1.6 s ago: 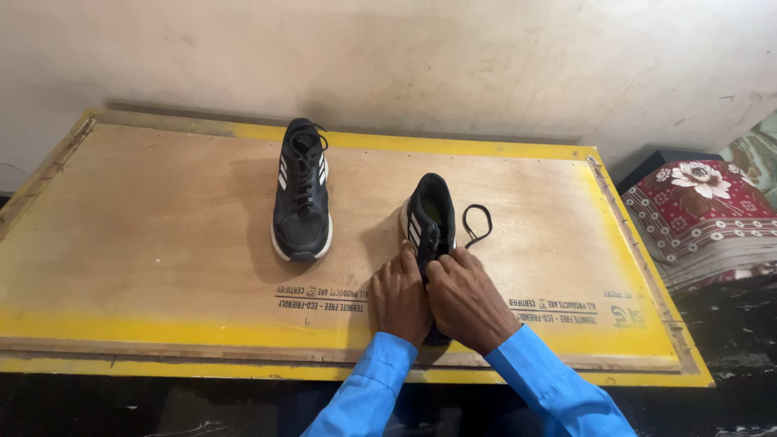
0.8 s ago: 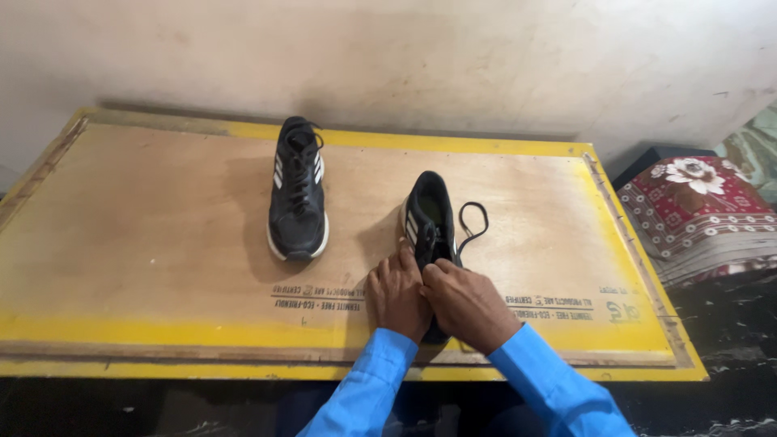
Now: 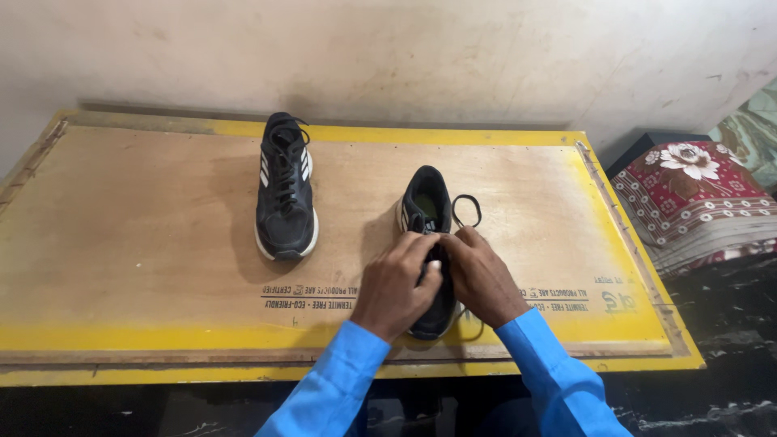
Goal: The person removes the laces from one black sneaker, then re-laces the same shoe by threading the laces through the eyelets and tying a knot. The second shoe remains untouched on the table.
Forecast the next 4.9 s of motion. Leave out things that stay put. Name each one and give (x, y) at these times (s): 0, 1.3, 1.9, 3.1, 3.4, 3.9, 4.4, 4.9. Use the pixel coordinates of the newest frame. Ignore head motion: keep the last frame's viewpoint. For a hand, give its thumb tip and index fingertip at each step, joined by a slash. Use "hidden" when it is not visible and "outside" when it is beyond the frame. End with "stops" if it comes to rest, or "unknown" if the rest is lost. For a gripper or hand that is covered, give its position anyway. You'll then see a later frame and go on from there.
black shoelace: (437, 243) (397, 254) (434, 244) (435, 242) (434, 244) (416, 250) (387, 250) (402, 248)
left hand: (435, 265)/(434, 235) (336, 232)/(348, 235) (427, 259)/(432, 259) (433, 262)/(435, 258) (433, 261)/(431, 261) (396, 246)/(397, 230) (425, 262)/(428, 265) (387, 236)/(388, 234)
right hand: (454, 258)/(439, 240) (456, 267)/(445, 255) stops

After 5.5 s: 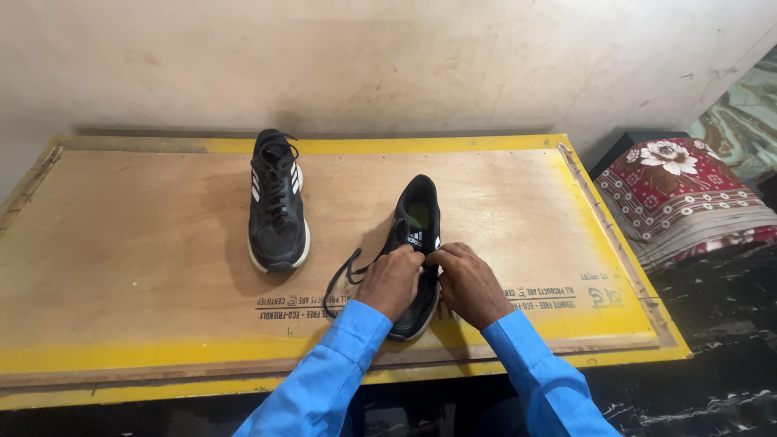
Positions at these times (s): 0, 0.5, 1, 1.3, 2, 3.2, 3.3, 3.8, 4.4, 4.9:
black sneaker with white stripes: (415, 256) (411, 259) (414, 258) (414, 257) (410, 253) (409, 258) (408, 257) (409, 257) (403, 255) (399, 255)
black shoelace: (359, 269) (391, 256) (357, 274) (355, 273) (436, 265) (473, 272) (472, 272) (485, 234) (481, 263) (485, 268)
left hand: (418, 267)/(419, 267) (379, 243)/(384, 248) (419, 274)/(421, 262) (417, 265)/(416, 265) (447, 268)/(448, 263) (401, 299)/(376, 254) (400, 300)/(376, 255) (400, 301)/(375, 257) (397, 300)/(366, 266) (411, 295)/(366, 263)
right hand: (447, 274)/(429, 262) (447, 275)/(429, 262) (448, 275)/(432, 262) (448, 275)/(429, 262) (434, 290)/(431, 261) (419, 294)/(420, 275) (410, 294)/(412, 276) (509, 216)/(509, 215) (411, 286)/(409, 276) (399, 284)/(404, 280)

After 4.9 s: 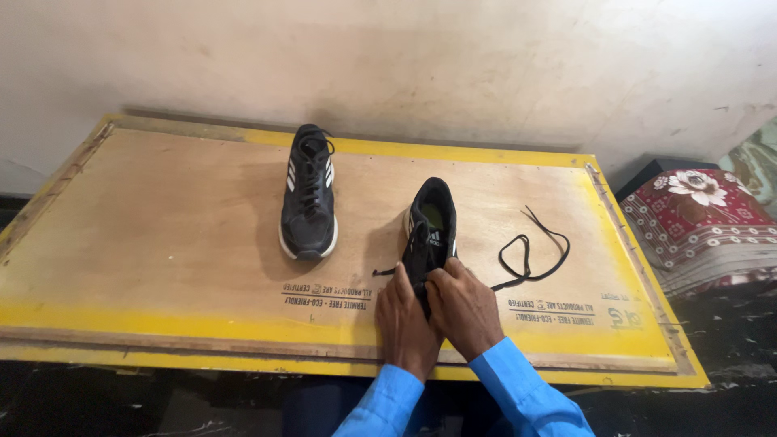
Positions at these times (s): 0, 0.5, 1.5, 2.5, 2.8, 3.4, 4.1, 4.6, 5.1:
black shoelace: (515, 277) (516, 281) (513, 281) (514, 281) (502, 275) (482, 282) (496, 277) (470, 277) (477, 274)
left hand: (437, 297)/(397, 262) (439, 293)/(413, 252) (434, 293)/(412, 253) (421, 288)/(407, 254) (431, 294)/(411, 262) (443, 287)/(409, 264) (418, 286)/(405, 266) (444, 288)/(408, 271) (422, 290)/(406, 273)
right hand: (428, 285)/(433, 281) (427, 290)/(436, 286) (438, 313)/(438, 308) (432, 304)/(431, 299) (435, 321)/(432, 311) (466, 334)/(451, 331) (423, 291)/(436, 290) (479, 323)/(487, 328) (429, 300)/(435, 299)

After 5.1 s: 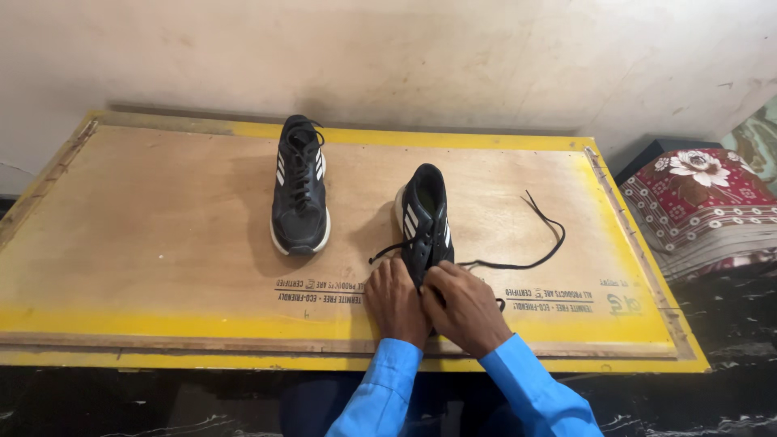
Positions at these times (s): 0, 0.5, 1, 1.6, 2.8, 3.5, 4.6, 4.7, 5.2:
black shoelace: (474, 263) (457, 273) (452, 271) (464, 272) (467, 302) (437, 278) (492, 268) (492, 265) (501, 265)
left hand: (418, 280)/(401, 263) (435, 282)/(405, 267) (433, 276)/(407, 264) (419, 275)/(406, 264) (437, 280)/(405, 264) (435, 282)/(405, 263) (427, 270)/(402, 256) (424, 269)/(398, 253) (426, 237)/(407, 209)
right hand: (425, 291)/(431, 289) (453, 304)/(464, 291) (445, 329)/(459, 330) (425, 285)/(431, 282) (492, 306)/(495, 312) (442, 296)/(445, 294) (447, 289)/(453, 286) (454, 282)/(462, 277) (432, 240)/(435, 218)

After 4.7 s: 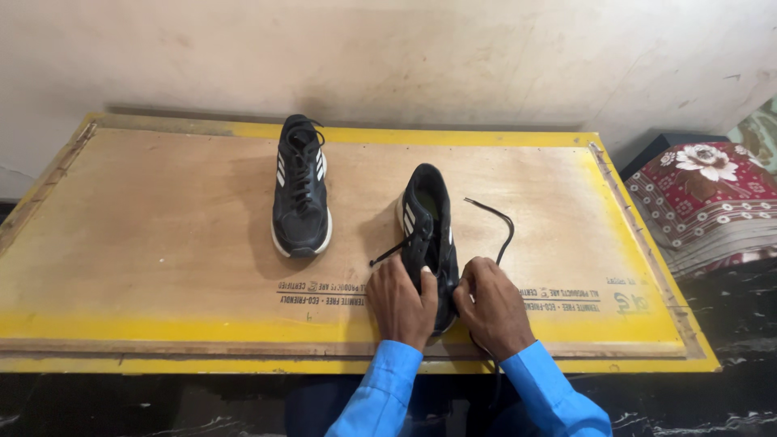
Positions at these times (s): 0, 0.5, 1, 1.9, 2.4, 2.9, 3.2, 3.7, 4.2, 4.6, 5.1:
black shoelace: (497, 265) (506, 265) (502, 269) (503, 266) (502, 269) (486, 291) (489, 283) (499, 273) (490, 288) (484, 297) (485, 288)
left hand: (428, 270)/(401, 254) (429, 238)/(409, 209) (415, 231)/(402, 215) (410, 228)/(399, 212) (411, 231)/(402, 215) (405, 238)/(386, 210) (407, 235)/(388, 214) (411, 229)/(403, 227) (401, 229)/(394, 233) (404, 228)/(396, 233) (410, 235)/(398, 238)
right hand: (458, 282)/(466, 277) (435, 240)/(438, 218) (424, 229)/(426, 220) (417, 228)/(416, 218) (418, 226)/(415, 217) (441, 266)/(439, 265) (431, 253)/(433, 235) (414, 224)/(415, 222) (429, 253)/(422, 248) (436, 235)/(425, 224) (449, 271)/(460, 270)

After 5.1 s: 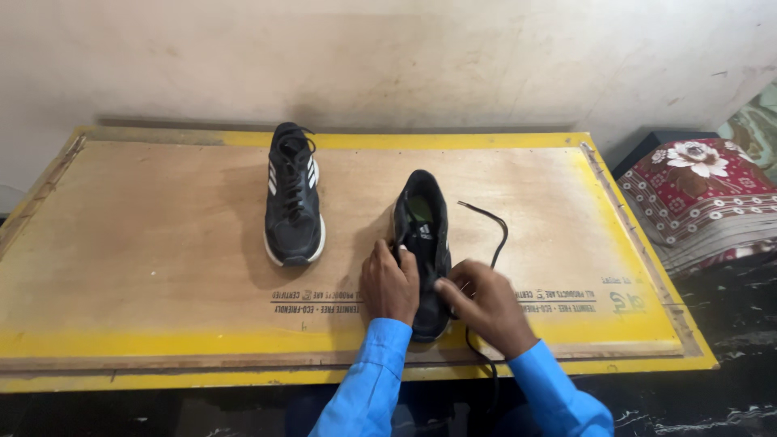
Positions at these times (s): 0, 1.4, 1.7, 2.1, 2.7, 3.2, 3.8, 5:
black shoelace: (478, 297) (474, 290) (497, 279) (493, 284) (497, 277) (496, 280) (486, 287) (482, 293)
left hand: (402, 245)/(390, 249) (399, 258)/(389, 247) (399, 259)/(388, 245) (398, 257)/(385, 241) (397, 257)/(389, 248) (396, 257)/(391, 249) (396, 257)/(389, 246) (411, 260)/(389, 248)
right hand: (441, 281)/(453, 280) (471, 264)/(470, 243) (441, 278)/(449, 277) (499, 263)/(506, 271) (449, 279)/(454, 275) (440, 283)/(444, 266) (488, 284)/(488, 283) (477, 264)/(475, 263)

